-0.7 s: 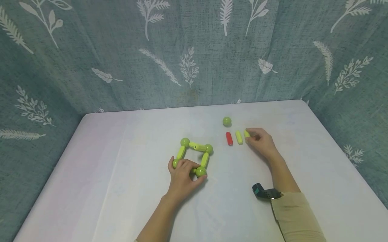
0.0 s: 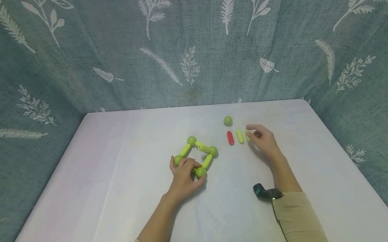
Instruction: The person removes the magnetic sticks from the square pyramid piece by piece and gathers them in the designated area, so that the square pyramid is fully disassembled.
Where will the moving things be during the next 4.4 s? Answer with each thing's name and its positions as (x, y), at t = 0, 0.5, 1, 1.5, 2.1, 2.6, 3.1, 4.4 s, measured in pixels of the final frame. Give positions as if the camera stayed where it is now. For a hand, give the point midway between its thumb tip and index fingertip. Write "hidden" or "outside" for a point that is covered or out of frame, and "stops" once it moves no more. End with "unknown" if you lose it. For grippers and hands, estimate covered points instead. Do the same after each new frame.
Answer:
lime green magnetic stick: (204, 149) (209, 152) (210, 158) (205, 164) (215, 147) (240, 126) (259, 127) (256, 134)
green magnetic ball: (192, 141) (198, 142) (210, 143) (207, 145) stops
green magnetic ball: (213, 151) (217, 156) (211, 167) (201, 169) (203, 170) stops
green magnetic ball: (201, 173) (200, 175) (187, 168) (175, 162) stops
green magnetic ball: (178, 160) (181, 158) (186, 143) stops
lime green magnetic stick: (199, 144) (204, 146) (209, 150) (204, 154) (206, 157) stops
lime green magnetic stick: (207, 161) (209, 165) (202, 166) (194, 168) stops
lime green magnetic stick: (193, 170) (190, 161) (186, 152) (181, 151) stops
lime green magnetic stick: (186, 150) (190, 150) (198, 143) stops
right hand: (241, 130) (208, 153) (205, 162) (198, 166) (205, 149) (233, 125) (252, 123) (250, 132)

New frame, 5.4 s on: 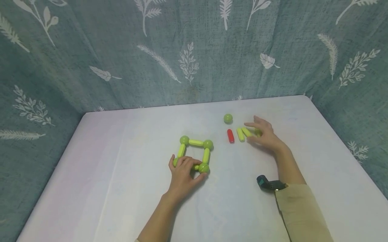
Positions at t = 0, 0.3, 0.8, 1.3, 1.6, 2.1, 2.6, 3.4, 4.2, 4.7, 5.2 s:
green magnetic ball: (208, 145) (208, 145) (208, 145) (208, 145) (208, 145) (208, 145) (208, 145) (210, 149) (211, 150) (211, 149) (213, 154)
green magnetic ball: (204, 169) (204, 169) (204, 168) (204, 168) (204, 168) (204, 169) (204, 168) (203, 172) (203, 172) (202, 172) (198, 174)
green magnetic ball: (184, 140) (184, 140) (184, 140) (184, 140) (184, 140) (184, 140) (184, 140) (188, 141) (188, 141) (188, 141) (193, 140)
lime green magnetic stick: (196, 167) (196, 167) (196, 167) (196, 167) (196, 167) (196, 167) (196, 166) (195, 170) (195, 170) (194, 170) (181, 162)
lime green magnetic stick: (196, 143) (196, 143) (196, 143) (196, 143) (196, 143) (196, 143) (196, 143) (199, 145) (199, 145) (199, 146) (203, 146)
right hand: (241, 131) (239, 133) (239, 132) (242, 133) (245, 137) (242, 134) (243, 130) (251, 134) (251, 134) (249, 133) (255, 130)

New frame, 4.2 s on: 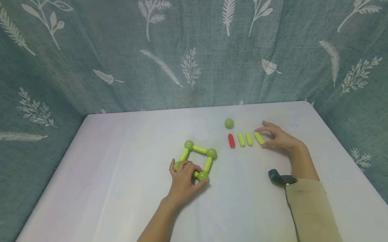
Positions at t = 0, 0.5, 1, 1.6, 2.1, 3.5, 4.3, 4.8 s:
green magnetic ball: (212, 154) (212, 154) (213, 158) (205, 180) (206, 179) (231, 145) (240, 122) (241, 121)
green magnetic ball: (176, 166) (177, 166) (178, 161) (178, 155) stops
green magnetic ball: (189, 145) (189, 145) (194, 144) (203, 154) stops
lime green magnetic stick: (208, 165) (208, 164) (206, 168) (193, 180) stops
lime green magnetic stick: (195, 174) (195, 174) (182, 166) (178, 162) hidden hidden hidden hidden
lime green magnetic stick: (200, 149) (200, 150) (203, 151) (204, 166) (204, 164) (203, 168) stops
left hand: (200, 175) (200, 175) (197, 173) (188, 180) (195, 180) stops
right hand: (252, 139) (250, 137) (256, 135) (226, 161) (197, 180) (223, 145) (233, 120) (234, 120)

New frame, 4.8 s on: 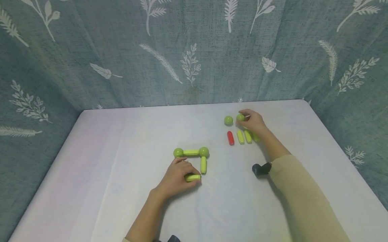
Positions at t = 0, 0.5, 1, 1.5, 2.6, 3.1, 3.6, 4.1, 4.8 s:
green magnetic ball: (178, 153) (178, 153) (178, 153) (178, 154) (194, 192) (197, 198) stops
green magnetic ball: (204, 152) (204, 152) (204, 152) (203, 150) (192, 163) (193, 167) stops
lime green magnetic stick: (193, 177) (193, 177) (194, 175) (198, 177) (220, 177) (223, 180) (221, 177) stops
lime green magnetic stick: (191, 153) (191, 153) (191, 153) (191, 152) (193, 178) (195, 182) stops
lime green magnetic stick: (203, 165) (203, 165) (203, 165) (204, 163) (204, 163) (206, 165) (211, 159) (229, 159) (224, 167)
left hand: (195, 177) (195, 177) (196, 175) (193, 173) (188, 161) (191, 166) stops
right hand: (233, 117) (234, 118) (230, 120) (210, 147) (194, 163) (193, 168) (199, 159) (216, 158) (218, 166)

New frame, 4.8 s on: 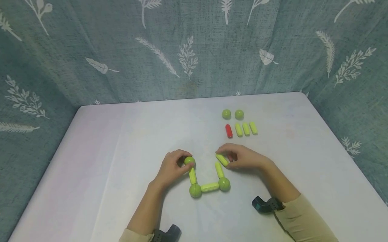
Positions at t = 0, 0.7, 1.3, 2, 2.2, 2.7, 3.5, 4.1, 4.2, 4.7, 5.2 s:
green magnetic ball: (224, 184) (224, 184) (224, 184) (224, 184) (224, 184) (222, 184) (210, 180) (196, 170) (193, 167) stops
green magnetic ball: (189, 161) (189, 162) (189, 161) (190, 161) (190, 161) (190, 158) (181, 154) (176, 143) (173, 142) (172, 141) (167, 145)
lime green magnetic stick: (219, 170) (219, 170) (219, 170) (219, 170) (219, 170) (219, 169) (216, 172) (218, 175) (217, 172) (223, 161) (244, 149)
lime green magnetic stick: (210, 188) (210, 188) (210, 188) (210, 188) (210, 188) (208, 184) (201, 179) (188, 169) (185, 167) (183, 167) (178, 167)
lime green magnetic stick: (193, 175) (193, 175) (193, 175) (193, 175) (193, 175) (192, 172) (181, 160) (174, 151) (170, 150) (169, 151) (166, 152)
lime green magnetic stick: (222, 160) (234, 150) (235, 148) stops
left hand: (188, 160) (187, 160) (187, 160) (188, 160) (188, 160) (188, 155) (202, 177) (193, 170) (190, 168) (185, 171) (174, 169)
right hand: (216, 159) (228, 150) (227, 149) (226, 148) (226, 148) (224, 149) (209, 173) (208, 176) (207, 173) (214, 158) (235, 144)

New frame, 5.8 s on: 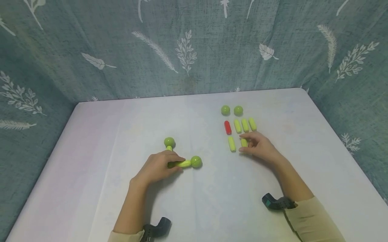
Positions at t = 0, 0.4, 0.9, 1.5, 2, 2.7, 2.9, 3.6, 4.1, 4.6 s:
green magnetic ball: (196, 162) (201, 163) (205, 164) (205, 166) (207, 167) stops
green magnetic ball: (171, 164) (175, 164) (179, 164) (180, 166) (181, 168) stops
green magnetic ball: (169, 143) (175, 141) (179, 141) (181, 142) stops
lime green magnetic stick: (184, 164) (188, 164) (192, 164) (192, 166) (193, 167) stops
lime green magnetic stick: (169, 149) (175, 148) (179, 148) (180, 149) stops
left hand: (178, 165) (182, 166) (187, 165) (188, 167) (190, 168) stops
right hand: (234, 143) (234, 146) (235, 142) (236, 143) (234, 143) (234, 143) (228, 149) (229, 143) (235, 143) (230, 143)

